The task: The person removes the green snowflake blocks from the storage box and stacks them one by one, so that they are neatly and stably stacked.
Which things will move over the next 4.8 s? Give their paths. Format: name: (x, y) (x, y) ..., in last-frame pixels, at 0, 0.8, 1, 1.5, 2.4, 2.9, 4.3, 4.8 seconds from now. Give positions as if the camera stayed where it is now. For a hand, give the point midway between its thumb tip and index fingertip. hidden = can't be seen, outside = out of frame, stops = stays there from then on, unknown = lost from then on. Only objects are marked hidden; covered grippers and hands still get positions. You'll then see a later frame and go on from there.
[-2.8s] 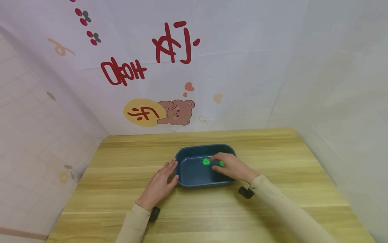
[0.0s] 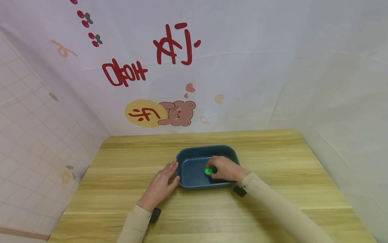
green snowflake block: (208, 171) (211, 169) (213, 169) (218, 169) (230, 169) (237, 169) (253, 174) (254, 175)
right hand: (209, 173) (211, 171) (213, 172) (219, 172) (231, 171) (238, 172) (256, 175) (256, 176)

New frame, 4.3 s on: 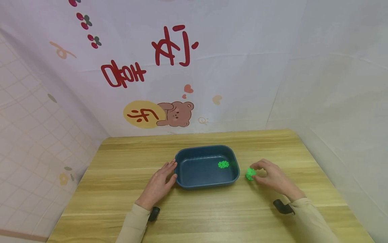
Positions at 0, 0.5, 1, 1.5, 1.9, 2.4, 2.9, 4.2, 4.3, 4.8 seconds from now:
right hand: (253, 174) (254, 175) (252, 177) (252, 177) (252, 177) (251, 173) (244, 167) (216, 169) (215, 169) (210, 170)

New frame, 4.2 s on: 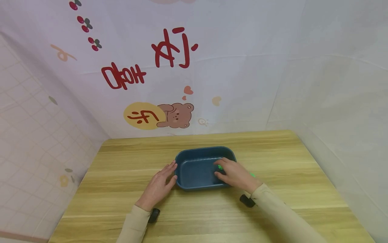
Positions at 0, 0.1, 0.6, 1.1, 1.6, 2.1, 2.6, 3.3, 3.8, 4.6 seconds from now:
green snowflake block: hidden hidden hidden (212, 168) (212, 168) (212, 168) (212, 169) (212, 167) (214, 168) (228, 168)
green snowflake block: (221, 167) (221, 167) (215, 169) (209, 171) stops
right hand: (216, 170) (215, 170) (211, 171) (209, 171) (210, 170) (210, 170) (210, 171) (211, 170) (214, 171) (228, 170)

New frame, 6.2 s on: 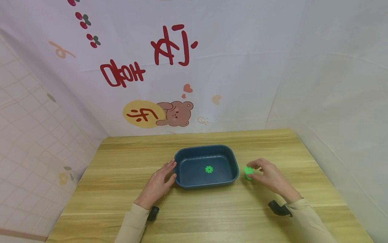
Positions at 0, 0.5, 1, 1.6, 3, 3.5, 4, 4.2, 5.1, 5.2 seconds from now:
right hand: (249, 172) (252, 174) (251, 176) (250, 176) (250, 167) (242, 164) (232, 163) (229, 163) (215, 166) (214, 166)

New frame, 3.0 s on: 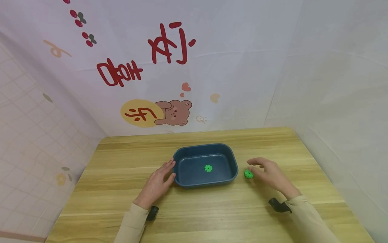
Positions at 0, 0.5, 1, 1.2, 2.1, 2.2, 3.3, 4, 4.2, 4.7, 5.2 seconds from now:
right hand: (249, 166) (241, 163) (231, 162) (228, 162) (214, 165) (213, 165) (207, 168) (207, 169) (207, 169) (208, 171) (209, 172)

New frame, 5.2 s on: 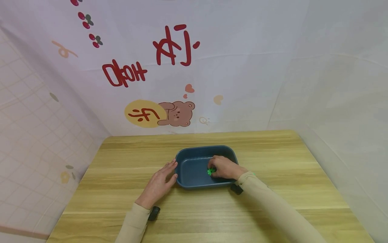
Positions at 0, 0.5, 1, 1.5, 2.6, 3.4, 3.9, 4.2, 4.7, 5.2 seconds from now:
green snowflake block: (211, 171) (211, 171) (211, 172) (211, 172) (212, 173) (212, 172) (215, 170) (217, 170) (223, 168) (233, 167)
right hand: (211, 174) (210, 174) (211, 175) (210, 174) (211, 175) (211, 174) (214, 172) (216, 172) (223, 171) (232, 170)

